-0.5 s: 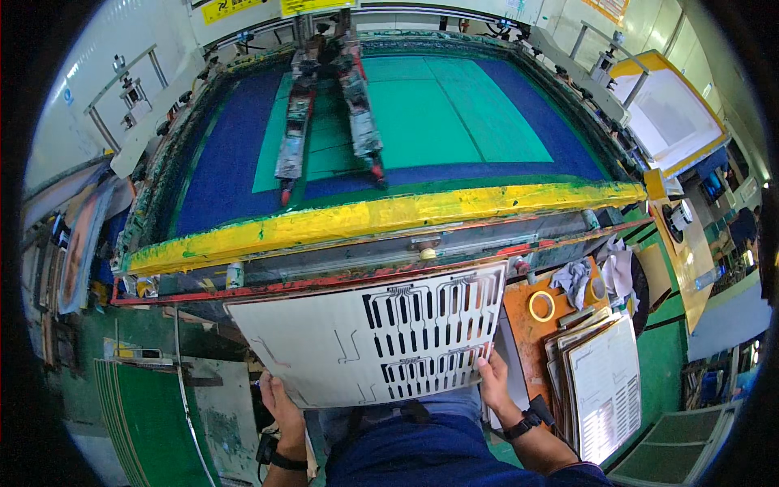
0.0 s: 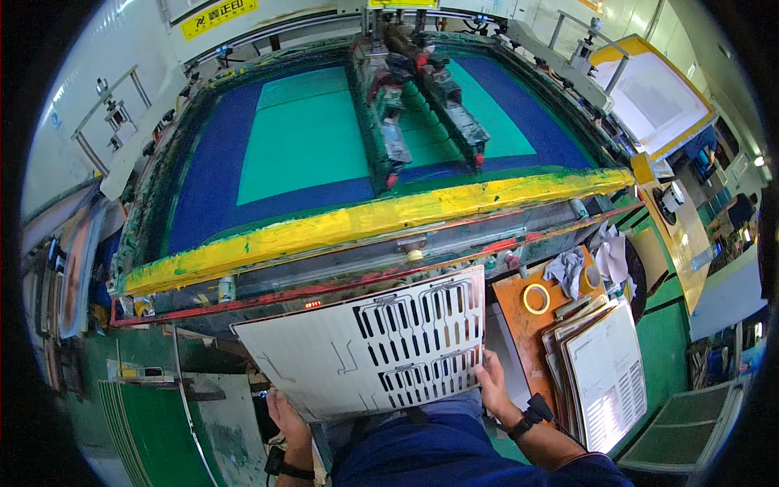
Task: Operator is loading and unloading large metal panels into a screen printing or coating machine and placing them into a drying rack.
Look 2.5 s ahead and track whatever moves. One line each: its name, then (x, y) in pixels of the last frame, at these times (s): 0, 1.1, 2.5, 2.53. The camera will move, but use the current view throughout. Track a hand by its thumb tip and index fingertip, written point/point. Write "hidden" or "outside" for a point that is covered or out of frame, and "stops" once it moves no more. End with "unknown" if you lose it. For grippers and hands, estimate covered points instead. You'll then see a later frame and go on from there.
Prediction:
white slotted metal panel: (366, 352) (367, 357) (588, 160) (588, 159)
left hand: (279, 393)/(280, 384) (282, 396)/(283, 386) (240, 173)/(245, 173) (236, 171)/(242, 171)
right hand: (476, 366)/(475, 351) (488, 365)/(486, 358) (661, 202)/(652, 202) (662, 202)/(652, 202)

